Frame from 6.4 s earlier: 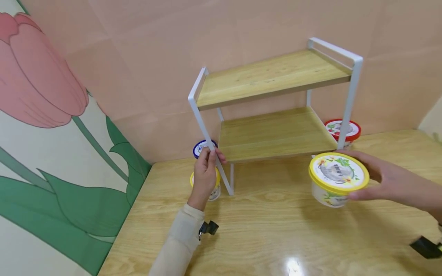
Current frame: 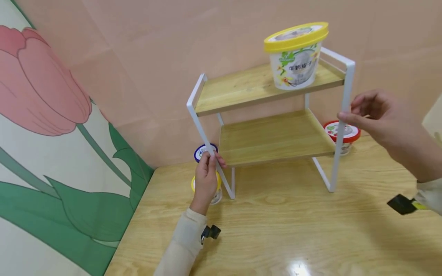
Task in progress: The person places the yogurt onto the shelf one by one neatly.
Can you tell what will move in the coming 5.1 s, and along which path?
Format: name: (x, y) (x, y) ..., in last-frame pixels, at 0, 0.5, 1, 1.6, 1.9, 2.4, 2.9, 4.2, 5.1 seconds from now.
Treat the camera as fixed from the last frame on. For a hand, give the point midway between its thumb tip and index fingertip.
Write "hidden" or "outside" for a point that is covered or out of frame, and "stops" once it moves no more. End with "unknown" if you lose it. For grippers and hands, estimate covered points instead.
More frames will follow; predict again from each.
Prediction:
yogurt tub with red lid: (340, 136) (340, 136) (340, 136) (340, 136) (340, 136) (341, 136) (342, 136) (342, 139) (348, 144)

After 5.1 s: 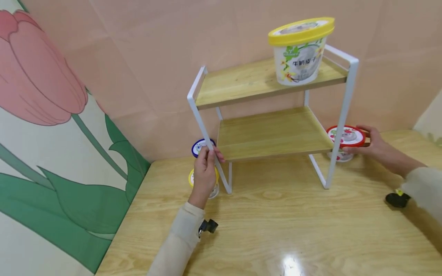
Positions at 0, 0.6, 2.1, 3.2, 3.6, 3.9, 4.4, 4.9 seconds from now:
yogurt tub with red lid: (345, 143) (346, 143) (355, 162) (359, 185) (359, 190) (358, 194) stops
right hand: (360, 135) (359, 136) (369, 156) (376, 181) (375, 187) stops

